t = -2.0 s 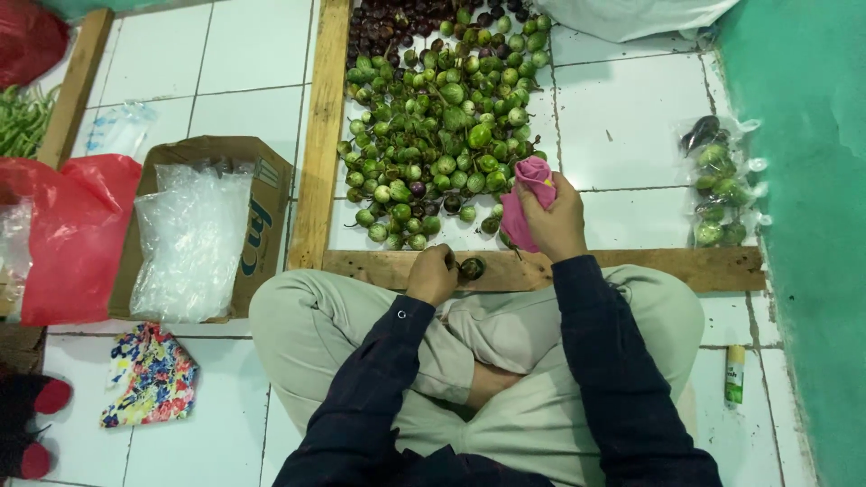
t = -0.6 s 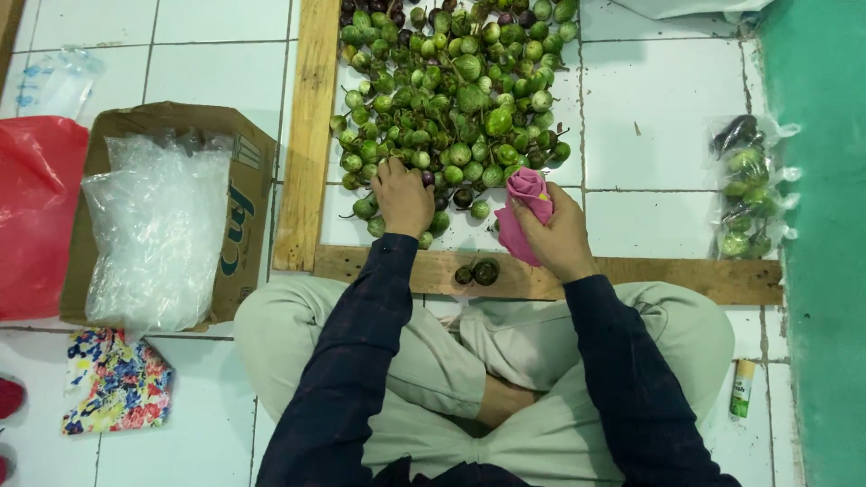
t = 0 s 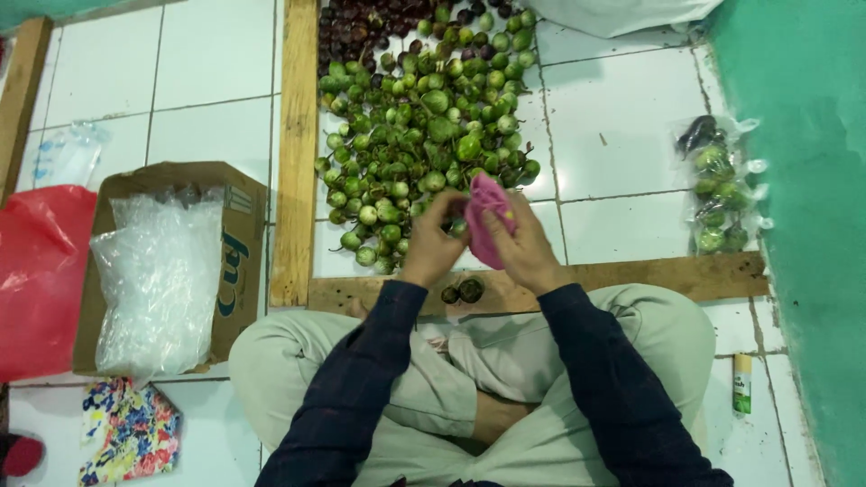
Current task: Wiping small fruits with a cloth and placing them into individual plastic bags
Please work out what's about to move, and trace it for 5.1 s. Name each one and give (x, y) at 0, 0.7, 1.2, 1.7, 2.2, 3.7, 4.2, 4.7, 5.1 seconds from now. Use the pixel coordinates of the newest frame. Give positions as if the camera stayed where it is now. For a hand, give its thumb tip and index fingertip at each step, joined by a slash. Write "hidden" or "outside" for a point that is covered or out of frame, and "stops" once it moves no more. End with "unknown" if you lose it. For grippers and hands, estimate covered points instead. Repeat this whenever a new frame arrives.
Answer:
pink cloth: (487, 219) (495, 234) (502, 230) (505, 229) (504, 233) (492, 226) (503, 214) (487, 232) (514, 215)
small purple round fruit: (456, 225) hidden hidden hidden (482, 211) hidden (473, 218) (477, 221) (481, 224)
left hand: (477, 224)/(472, 198) (480, 240)/(490, 217) (495, 230)/(495, 207) (489, 221)/(486, 195) (478, 215)/(481, 193) (478, 212)/(493, 206) (473, 234)/(492, 200) (474, 237)/(485, 222) (495, 234)/(497, 217)
right hand: (484, 210)/(482, 201) (476, 217)/(481, 202) (496, 199)/(493, 204) (506, 201)/(501, 203) (499, 208)/(514, 200) (485, 207)/(483, 203) (491, 206)/(504, 185) (485, 224)/(482, 207) (505, 204)/(520, 185)

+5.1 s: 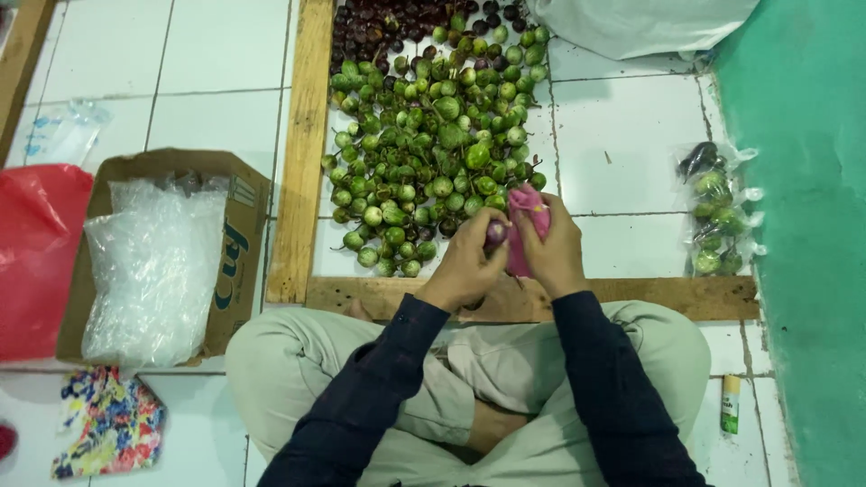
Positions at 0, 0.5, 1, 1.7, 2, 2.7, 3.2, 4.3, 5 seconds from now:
pink cloth: (525, 226) (492, 221) (510, 227) (512, 239) (521, 238) (503, 251) (501, 245) (519, 255) (520, 265)
small purple round fruit: (495, 233) (494, 229) (492, 226) (480, 236) (481, 234) (479, 237) (481, 221) (453, 270) (453, 283)
left hand: (506, 244)/(510, 227) (498, 243)/(500, 222) (508, 230)/(497, 201) (505, 238)/(502, 232) (501, 237)/(496, 229) (500, 246)/(489, 217) (490, 237)/(491, 195) (453, 276)/(446, 262) (452, 291)/(457, 284)
right hand: (517, 215)/(531, 197) (498, 222)/(495, 198) (529, 210)/(514, 219) (499, 239)/(508, 223) (507, 233)/(540, 199) (489, 243)/(485, 222) (521, 218)/(511, 189) (511, 230)/(517, 225) (509, 243)/(518, 234)

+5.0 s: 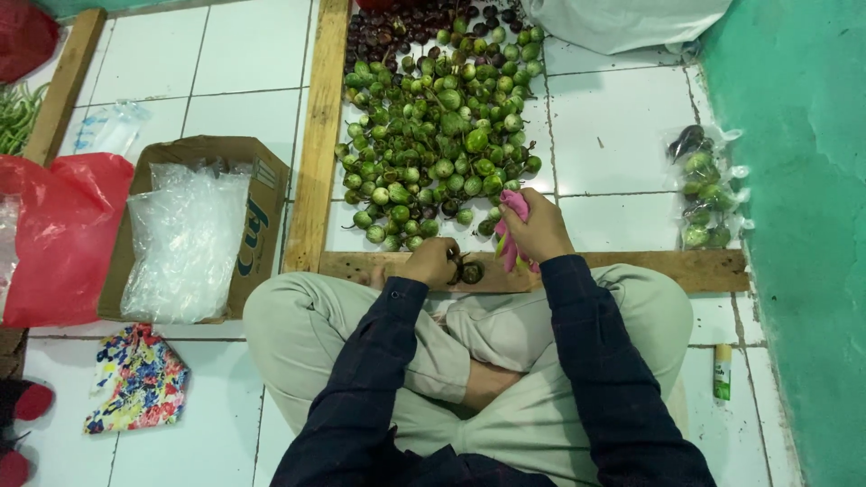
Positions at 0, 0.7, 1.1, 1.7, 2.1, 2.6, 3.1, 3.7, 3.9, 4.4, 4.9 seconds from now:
pink cloth: (511, 227) (522, 220) (523, 218) (475, 249) stops
small clear plastic bag: hidden hidden hidden hidden hidden (188, 228) (168, 198) (390, 160) (426, 163) (449, 161) (440, 162)
left hand: (452, 260)/(457, 256) (438, 257)/(445, 247) (403, 240)/(401, 244) (414, 241)/(410, 232) (256, 232)/(245, 217) (204, 259)/(185, 252) (156, 230)/(157, 225) (325, 169)/(313, 162) (423, 169)/(407, 130) (451, 184)/(457, 170) (428, 162)/(436, 161)
right hand: (502, 208)/(511, 203) (516, 198)/(525, 189) (514, 197)/(524, 190) (479, 238)/(476, 217) (363, 240)/(363, 230) (236, 257)/(240, 248) (262, 215)/(269, 200) (440, 136)/(440, 146) (455, 166)/(443, 150) (465, 178)/(464, 161) (460, 185)/(452, 177)

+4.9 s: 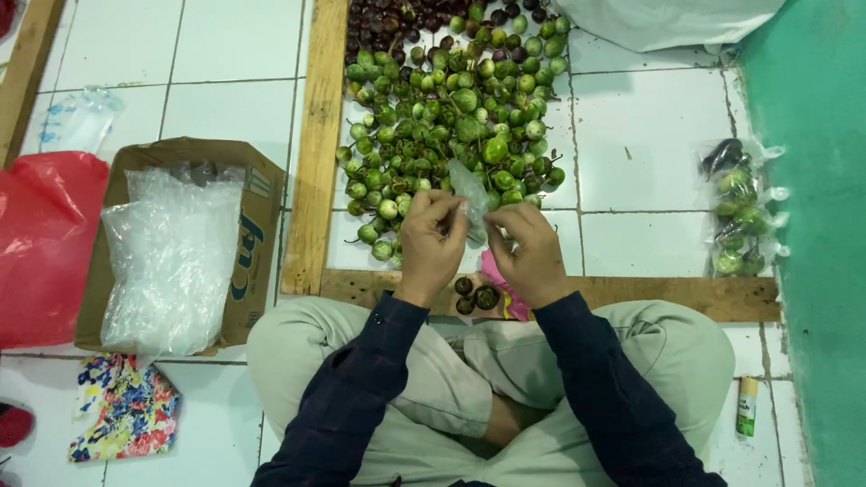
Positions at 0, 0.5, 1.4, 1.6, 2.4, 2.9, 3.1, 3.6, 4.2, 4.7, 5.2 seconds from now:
larger dark round fruit: (486, 298) (486, 298) (486, 298) (486, 298) (495, 247) (499, 227) hidden hidden hidden hidden hidden
small clear plastic bag: (470, 200) (483, 223) (481, 215) (477, 213) (477, 209) (498, 221) (500, 222) (483, 227) (475, 223) (471, 222) (485, 230)
left hand: (457, 203)/(464, 199) (464, 210)/(471, 189) (456, 211)/(459, 208) (450, 209)/(455, 208) (461, 222)/(460, 207) (475, 223)/(484, 221) (486, 228)/(490, 227) (469, 220)/(472, 218) (453, 216)/(459, 216) (454, 217)/(456, 215) (477, 230)/(481, 230)
right hand: (490, 225)/(482, 217) (505, 203)/(489, 198) (498, 249)/(507, 220) (497, 307)/(485, 283) (496, 262)/(490, 228) (491, 236)/(508, 230) (500, 231)/(509, 231) (495, 223)/(490, 215) (461, 294)/(462, 287) (480, 273)/(477, 268) (494, 223)/(499, 230)

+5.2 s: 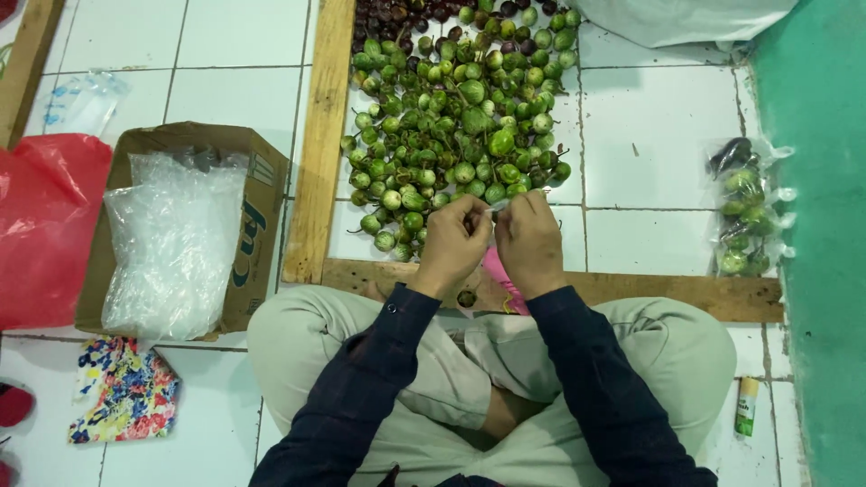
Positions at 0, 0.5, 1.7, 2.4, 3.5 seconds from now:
small dark round fruit: (465, 298) (465, 298) (487, 241) hidden hidden
left hand: (486, 219)/(490, 219) (477, 209)/(480, 209) (465, 206)/(469, 207) (484, 213)/(488, 214) (476, 217)/(485, 202)
right hand: (503, 212)/(508, 220) (508, 203)/(515, 219) (509, 244)/(512, 241) (494, 229)/(498, 223) (513, 231)/(511, 221)

